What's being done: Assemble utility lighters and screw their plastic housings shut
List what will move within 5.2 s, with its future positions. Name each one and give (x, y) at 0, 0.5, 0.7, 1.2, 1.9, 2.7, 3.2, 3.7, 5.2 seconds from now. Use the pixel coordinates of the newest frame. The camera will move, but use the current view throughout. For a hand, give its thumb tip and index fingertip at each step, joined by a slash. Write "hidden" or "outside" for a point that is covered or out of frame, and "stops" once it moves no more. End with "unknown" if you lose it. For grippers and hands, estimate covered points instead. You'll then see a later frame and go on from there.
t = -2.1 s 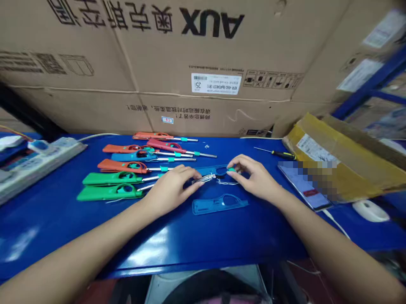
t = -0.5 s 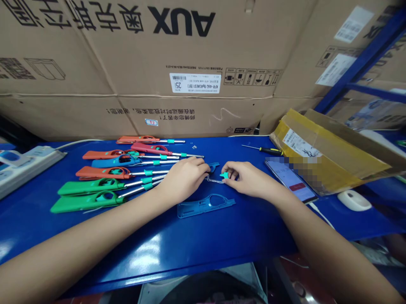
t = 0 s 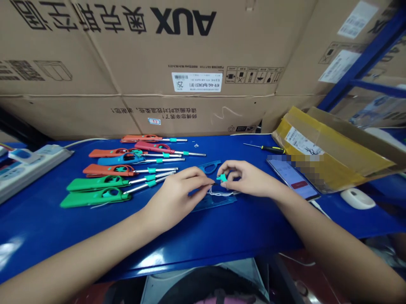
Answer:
green trigger assembly with wires and metal nozzle: (223, 178) (216, 188) (214, 189) (212, 191) (210, 193) (208, 193) (208, 197) stops
blue lighter housing half, hollow tray: (213, 201) (213, 201) (213, 201) (213, 201) (213, 201) (213, 201) (213, 201) (213, 201) (201, 202)
clear lighter gas tank: (199, 177) (189, 181) stops
left hand: (208, 186)/(216, 185) (201, 192)/(204, 192) (202, 193)/(204, 192) (202, 195)/(205, 195) (202, 195)/(205, 190) (201, 195)/(203, 195) (200, 197)/(203, 197) (204, 214)/(208, 189) (198, 207)/(206, 194)
right hand: (221, 187)/(220, 179) (216, 200)/(212, 189) (214, 199)/(210, 188) (212, 200)/(206, 191) (209, 200)/(207, 193) (207, 200)/(206, 192) (211, 202)/(206, 195) (211, 200)/(206, 195) (214, 199)/(213, 203)

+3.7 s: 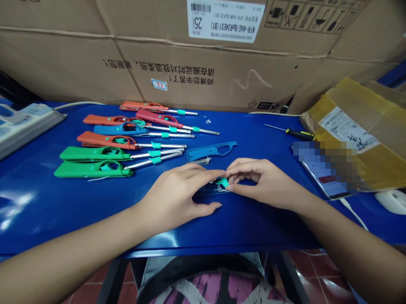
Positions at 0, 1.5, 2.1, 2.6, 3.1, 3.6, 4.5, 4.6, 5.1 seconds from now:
blue lighter housing half, hollow tray: (209, 191) (214, 188) (211, 188) (215, 189) (219, 188) (220, 187) (218, 183) stops
left hand: (217, 202)/(225, 174) (211, 193)/(221, 179) (211, 195)/(222, 179) (210, 194)/(225, 178) (210, 195)/(226, 178) (207, 192)/(225, 173) (220, 189)/(225, 176) stops
right hand: (228, 187)/(222, 181) (230, 186)/(227, 190) (228, 185)/(222, 179) (227, 185)/(223, 183) (224, 185)/(222, 182) (229, 182)/(227, 174) (228, 189)/(225, 182) stops

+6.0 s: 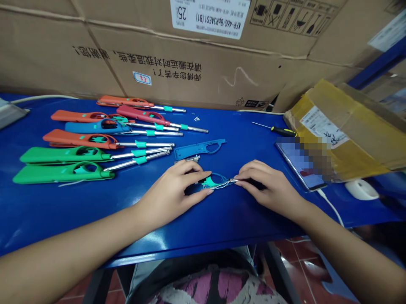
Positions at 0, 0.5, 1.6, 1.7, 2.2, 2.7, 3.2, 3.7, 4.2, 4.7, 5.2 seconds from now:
blue lighter housing half, hollow tray: (204, 184) (204, 184) (202, 184) (202, 185) (201, 186) (202, 186) (201, 187) (201, 187) (201, 188) (203, 187) (193, 191)
left hand: (211, 190)/(215, 174) (211, 190)/(215, 174) (209, 190)/(215, 175) (210, 189)/(216, 175) (207, 193)/(214, 177) (208, 189)/(213, 179) (208, 189)/(214, 181) (205, 188)/(214, 183) (203, 188)/(210, 185) (198, 184)/(209, 183) (180, 156)/(184, 153)
right hand: (240, 182)/(235, 183) (236, 181)/(236, 182) (235, 197)/(226, 182) (234, 199)/(226, 184) (229, 193)/(226, 185) (222, 189)/(222, 188) (222, 187)/(222, 190) (225, 185)/(222, 189) (227, 183)/(222, 185) (228, 182)/(223, 179) (206, 190)/(205, 188)

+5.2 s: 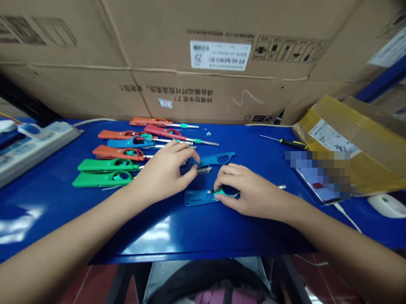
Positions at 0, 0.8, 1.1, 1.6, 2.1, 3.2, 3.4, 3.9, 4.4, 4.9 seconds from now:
blue lighter housing half, hollow tray: (207, 197) (205, 195) (206, 195) (205, 194) (206, 195) (209, 189) stops
clear lighter gas tank: (202, 170) (202, 170) (202, 170) (203, 167) (202, 164) (198, 177) (199, 178) (197, 175) (198, 175) (202, 180)
left hand: (196, 166)/(199, 163) (211, 132)/(210, 125) (212, 132)/(210, 127) (202, 172)/(203, 167) (199, 167)/(202, 167) (201, 183)/(208, 177) (202, 184)/(209, 180) (200, 186)/(204, 178) (204, 179)/(210, 179) (205, 187)/(209, 182)
right hand: (218, 196)/(217, 194) (216, 201)/(217, 199) (217, 201)/(217, 200) (217, 200)/(217, 200) (216, 200)/(218, 200) (222, 188)/(219, 190) (221, 188)/(217, 188) (221, 190)/(220, 193) (221, 190)/(219, 193) (221, 186)/(217, 190)

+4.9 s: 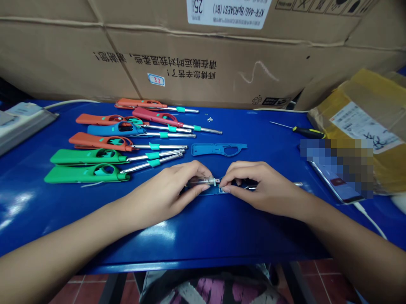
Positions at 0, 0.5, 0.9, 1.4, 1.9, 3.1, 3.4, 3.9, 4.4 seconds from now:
left hand: (207, 188)/(211, 181) (207, 190)/(217, 185) stops

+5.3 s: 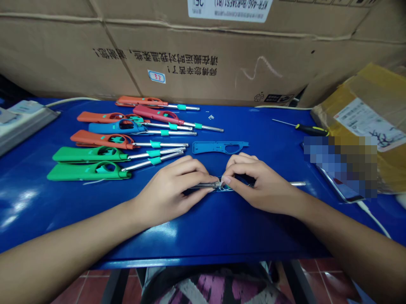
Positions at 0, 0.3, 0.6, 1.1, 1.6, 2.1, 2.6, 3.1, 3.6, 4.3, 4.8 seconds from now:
green trigger assembly with wires and metal nozzle: (227, 185) (227, 185) (228, 184) (229, 182) (230, 180) (232, 182) (235, 183) (234, 178) (233, 178) (229, 175) (228, 178)
blue lighter housing half, hollow tray: (218, 189) (218, 190) (218, 188) (218, 186) (215, 184) (216, 183) (218, 185) (221, 180) stops
clear lighter gas tank: (205, 185) (204, 184) (202, 182) (203, 184) (204, 182) (208, 182) (213, 182) (220, 178) (216, 180) (211, 182) (208, 184)
left hand: (212, 188)/(223, 183) (212, 189)/(220, 181) (213, 187)/(220, 179) (213, 190)/(218, 182) (207, 189)/(220, 172) (210, 188)/(218, 173) (207, 189)/(221, 175) (207, 195)/(221, 177) (209, 184)/(219, 178) (203, 188)/(211, 187) (205, 190)/(213, 184)
right hand: (224, 179)/(227, 188) (225, 179)/(225, 187) (225, 179)/(225, 186) (227, 178)/(226, 185) (219, 186)/(216, 179) (219, 184)/(215, 183) (224, 183)/(222, 186) (223, 181)/(219, 179) (221, 183)/(214, 175) (223, 176)/(220, 170) (245, 173)/(239, 169)

